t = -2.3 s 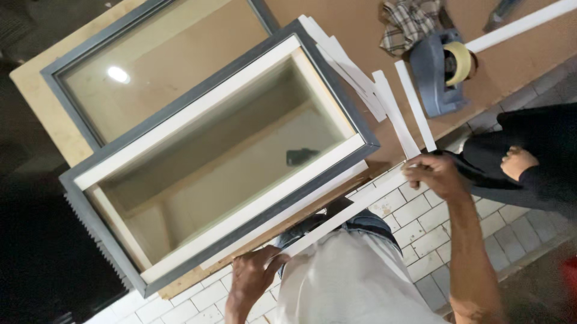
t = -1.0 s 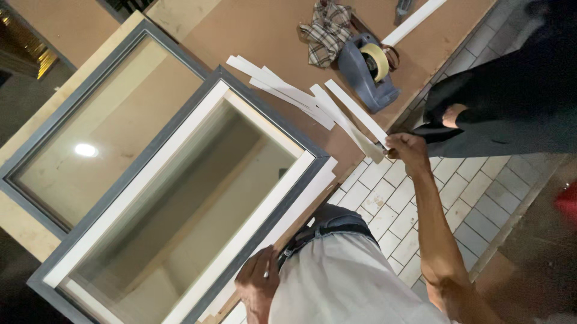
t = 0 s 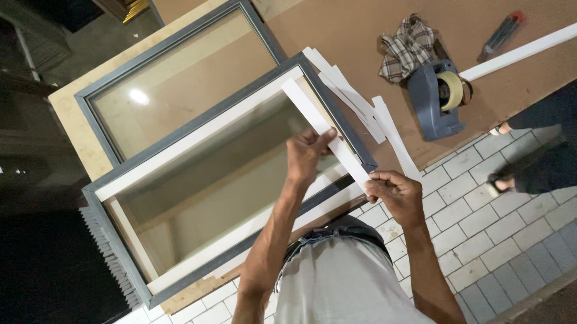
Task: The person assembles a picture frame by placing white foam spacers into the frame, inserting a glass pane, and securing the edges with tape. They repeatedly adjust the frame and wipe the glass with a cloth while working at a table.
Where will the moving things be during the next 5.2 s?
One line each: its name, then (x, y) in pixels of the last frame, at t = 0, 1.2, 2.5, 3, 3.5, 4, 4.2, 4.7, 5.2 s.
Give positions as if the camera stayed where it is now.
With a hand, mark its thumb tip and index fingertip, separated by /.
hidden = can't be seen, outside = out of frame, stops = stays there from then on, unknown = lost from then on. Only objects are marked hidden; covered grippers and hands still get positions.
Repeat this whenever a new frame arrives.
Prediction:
left hand: (334, 132)/(332, 139) (323, 114)/(305, 85) (321, 109)/(303, 81) (315, 110)/(303, 83) (320, 118)/(299, 83) (320, 121)/(299, 88) stops
right hand: (369, 186)/(370, 177) (350, 167)/(357, 154) (357, 162)/(363, 155) (361, 165)/(366, 161) (457, 121)/(453, 120) (446, 131)/(444, 129) (452, 134)/(450, 130) (447, 149)/(446, 147) (461, 157)/(454, 152)

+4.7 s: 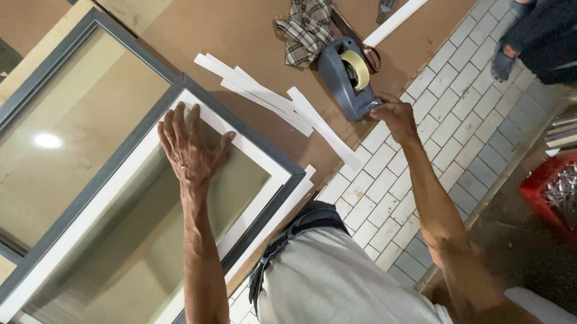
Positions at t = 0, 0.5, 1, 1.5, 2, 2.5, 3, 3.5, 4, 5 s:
piece of clear tape: hidden (381, 111) (258, 124) (229, 120) (213, 82) (206, 95) (190, 89) (192, 87) (193, 87) hidden
left hand: (233, 135)/(195, 107) (231, 131)/(193, 104) (260, 139)/(248, 126) (230, 131)/(229, 129) (215, 122)/(186, 107) (218, 118)/(182, 106) (222, 117)/(181, 108) (222, 117)/(178, 105) (222, 117)/(182, 97) (222, 117)/(173, 83)
right hand: (374, 113)/(373, 111) (387, 122)/(379, 119) (297, 120)/(266, 127) (240, 118)/(225, 101) (225, 90)/(219, 84) (223, 91)/(214, 94) (207, 78)/(191, 86) (208, 74)/(189, 83) (206, 74)/(188, 83) (381, 91)/(381, 73)

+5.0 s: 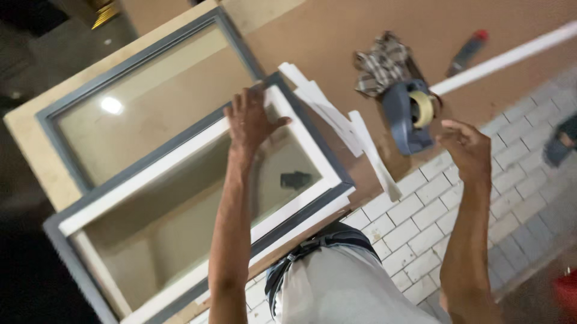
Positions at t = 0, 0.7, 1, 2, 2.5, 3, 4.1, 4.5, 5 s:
piece of clear tape: hidden hidden hidden (416, 168) (354, 194) (325, 174) (329, 194) stops
left hand: (292, 123)/(262, 84) (281, 148)/(270, 119) (272, 191)/(264, 171) (358, 190)/(358, 172) (349, 188)/(350, 183) (322, 169)/(321, 167) (311, 205)/(325, 177) (315, 204)/(335, 191) (324, 195)/(332, 193)
right hand: (442, 139)/(446, 123) (421, 138)/(418, 135) (426, 148)/(422, 143) (423, 188)/(404, 169) (376, 194)/(367, 160) (335, 180)/(334, 162) (344, 207)/(340, 202) (346, 207)/(342, 202) (391, 236)/(391, 224)

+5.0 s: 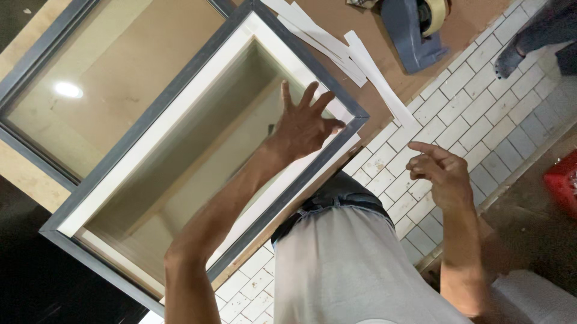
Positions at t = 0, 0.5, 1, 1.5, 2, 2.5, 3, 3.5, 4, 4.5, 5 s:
short white strip: (380, 83) (380, 83) (380, 83) (380, 83) (380, 83) (380, 83) (380, 83) (380, 83) (368, 66) (368, 76) (396, 58)
piece of clear tape: hidden hidden hidden hidden (422, 68) (364, 119) (253, 219) (179, 286) (254, 224) (299, 195) (288, 190)
left hand: (334, 132)/(342, 127) (334, 127)/(337, 121) (339, 130)/(332, 121) (349, 136)/(347, 122) (371, 170)/(363, 157) (366, 148)/(359, 129) (197, 284)/(192, 291) (176, 297)/(173, 300) (258, 231)/(252, 231) (302, 207)/(298, 204) (291, 205)/(284, 200)
right hand: (412, 158)/(409, 146) (429, 131)/(426, 123) (430, 48)/(424, 46) (429, 61)/(428, 54) (422, 73)/(425, 76) (394, 130)/(370, 112) (245, 211)/(222, 190) (410, 73)/(413, 62) (374, 91)/(382, 79) (376, 91)/(381, 80) (394, 77)/(395, 77)

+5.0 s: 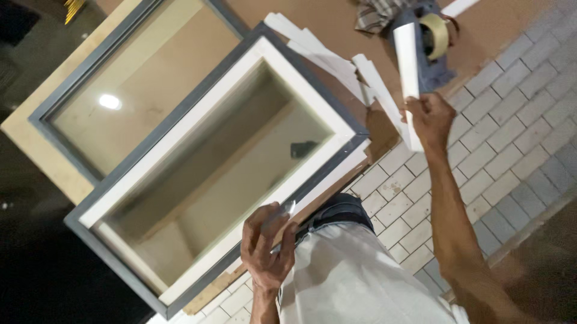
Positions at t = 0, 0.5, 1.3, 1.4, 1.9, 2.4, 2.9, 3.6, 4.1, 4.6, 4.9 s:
short white strip: (410, 83) (175, 169) (139, 238) (135, 244) (132, 243) (116, 253) (128, 247) (114, 257) (106, 263) stops
piece of clear tape: (289, 207) (140, 258) (103, 221) (99, 217) (82, 201) (69, 211) (108, 185) (104, 194) (102, 195) hidden hidden
left hand: (292, 223)/(285, 217) (164, 266)/(137, 270) (123, 251)/(89, 253) (123, 226)/(77, 229) (123, 192)/(58, 193) (97, 205)/(66, 202) (107, 182)/(108, 181) (107, 193)/(91, 187) (111, 203)/(99, 194) (108, 206)/(98, 187) (110, 212)/(80, 194)
right hand: (409, 102)/(410, 101) (209, 192)/(201, 171) (155, 249)/(145, 226) (153, 251)/(141, 234) (152, 231)/(118, 211) (149, 235)/(116, 208) (149, 236)/(116, 208) (151, 237)/(116, 210) (150, 237)/(116, 210) (149, 237)/(117, 209) (142, 243)/(108, 216)

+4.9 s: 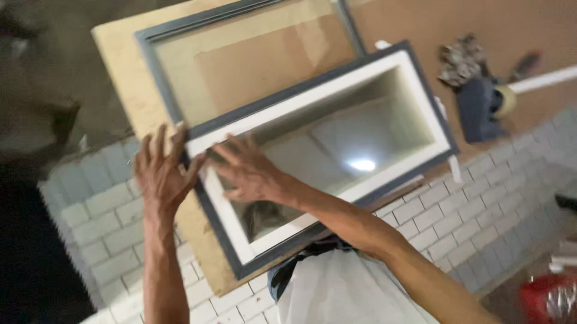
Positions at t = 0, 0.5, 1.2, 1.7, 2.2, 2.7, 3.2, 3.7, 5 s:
piece of clear tape: hidden hidden hidden (458, 150) (459, 154) (438, 162) (332, 207) (239, 237) (254, 230)
left hand: (201, 158)/(182, 131) (225, 188)/(200, 181) (425, 212)/(425, 208) (401, 202)/(401, 198) (416, 202)/(416, 200) (432, 177)/(421, 166) (327, 214)/(324, 214) (242, 232)/(221, 239) (254, 235)/(259, 232)
right hand: (223, 198)/(205, 161) (491, 144)/(504, 133) (462, 139)/(455, 139) (458, 153)/(457, 148) (458, 154)/(460, 151) (494, 161)/(456, 153) (344, 195)/(329, 179) (271, 215)/(242, 213) (276, 222)/(239, 213)

